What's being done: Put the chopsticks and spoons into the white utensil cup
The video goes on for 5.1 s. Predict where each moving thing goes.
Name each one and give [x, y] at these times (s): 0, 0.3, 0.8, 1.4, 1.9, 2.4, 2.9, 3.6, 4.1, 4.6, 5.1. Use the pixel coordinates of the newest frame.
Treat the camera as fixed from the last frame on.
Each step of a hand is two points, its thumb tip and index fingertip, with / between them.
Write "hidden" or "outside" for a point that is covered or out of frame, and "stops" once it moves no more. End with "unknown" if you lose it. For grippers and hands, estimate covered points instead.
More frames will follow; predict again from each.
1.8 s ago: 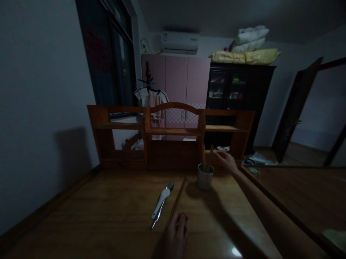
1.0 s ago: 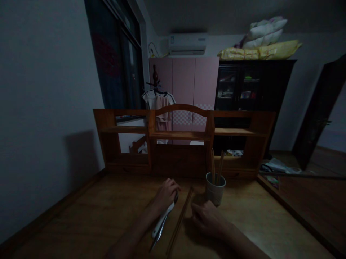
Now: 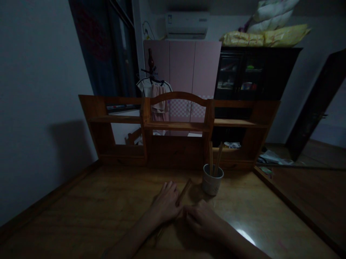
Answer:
dark brown pair of chopsticks: [176, 206] [174, 200] [174, 189] [175, 178] [173, 179] [176, 176] [178, 176] [184, 177] [184, 177] [184, 178] [183, 175]
left hand: [180, 203]/[179, 199] [180, 197]/[179, 196] [179, 180]/[179, 185] [177, 182]/[179, 181] [175, 180]/[177, 179] [180, 183]/[178, 176] [182, 186]/[182, 179] [185, 189]/[187, 185] [188, 193]/[189, 190] stops
right hand: [189, 217]/[190, 221] [190, 214]/[190, 218] [191, 207]/[189, 211] [186, 202]/[183, 199] [186, 203]/[185, 206] [186, 206]/[186, 209] [185, 208]/[185, 208] [184, 208]/[184, 207] [185, 209]/[185, 207] [185, 209]/[185, 207] [188, 205]/[186, 206]

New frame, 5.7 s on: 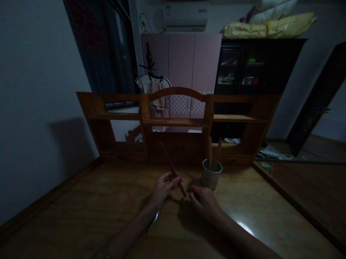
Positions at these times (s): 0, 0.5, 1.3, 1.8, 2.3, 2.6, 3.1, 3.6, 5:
dark brown pair of chopsticks: [174, 170] [177, 168] [198, 173] [226, 154] [224, 160] stops
metal spoon: hidden hidden hidden hidden [145, 221] [145, 221] [145, 221] [155, 209] [158, 205]
left hand: [179, 178]/[178, 175] [182, 180]/[183, 177] [195, 201]/[197, 188] [183, 180]/[187, 183] [176, 175]/[174, 183] [166, 171]/[166, 178] [174, 184]/[169, 179] [174, 186]/[170, 182] [175, 188]/[170, 182]
right hand: [192, 193]/[190, 198] [193, 185]/[189, 181] [209, 151]/[208, 152] [240, 136]/[241, 139] [228, 149]/[229, 150] [229, 150]/[230, 154] [217, 172]/[213, 171] [189, 195]/[186, 197] [188, 198]/[186, 199]

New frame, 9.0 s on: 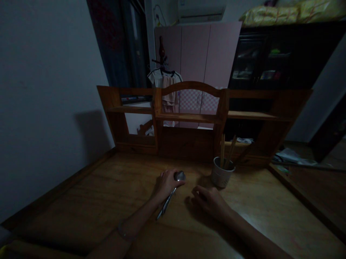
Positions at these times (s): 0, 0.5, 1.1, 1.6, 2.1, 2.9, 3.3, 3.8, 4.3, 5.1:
left hand: [184, 182]/[179, 173] [183, 181]/[179, 172] [184, 181]/[180, 174] [183, 181]/[181, 173] [184, 181]/[181, 173] [184, 174]/[183, 170] [185, 177]/[182, 171] [184, 180]/[183, 173] stops

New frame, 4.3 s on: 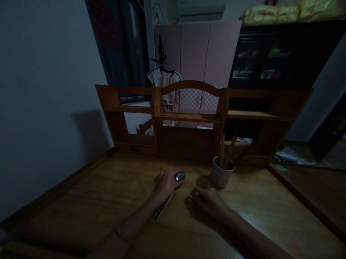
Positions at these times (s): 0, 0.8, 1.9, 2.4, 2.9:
left hand: [184, 180]/[182, 173] [183, 181]/[180, 174] [184, 181]/[181, 175] [183, 180]/[181, 174] [184, 169]/[186, 170]
right hand: [195, 196]/[194, 199] [195, 195]/[195, 199] [195, 195]/[195, 199] [195, 196]/[194, 199] [197, 183]/[196, 174]

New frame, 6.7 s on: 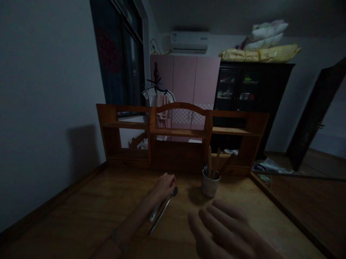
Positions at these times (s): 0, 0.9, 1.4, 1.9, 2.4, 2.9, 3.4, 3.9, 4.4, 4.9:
long metal spoon: [165, 208] [165, 208] [169, 208] [171, 209] [172, 208] [177, 196] [179, 185] [179, 180] [179, 182] [179, 183]
left hand: [173, 182]/[175, 183] [178, 189]/[174, 194] [182, 194]/[181, 195] [181, 189]/[180, 193] [178, 191]/[176, 197] [181, 188]/[179, 191] [178, 187]/[181, 187] [176, 183]/[179, 183] [180, 186]/[182, 185] [180, 186]/[180, 185]

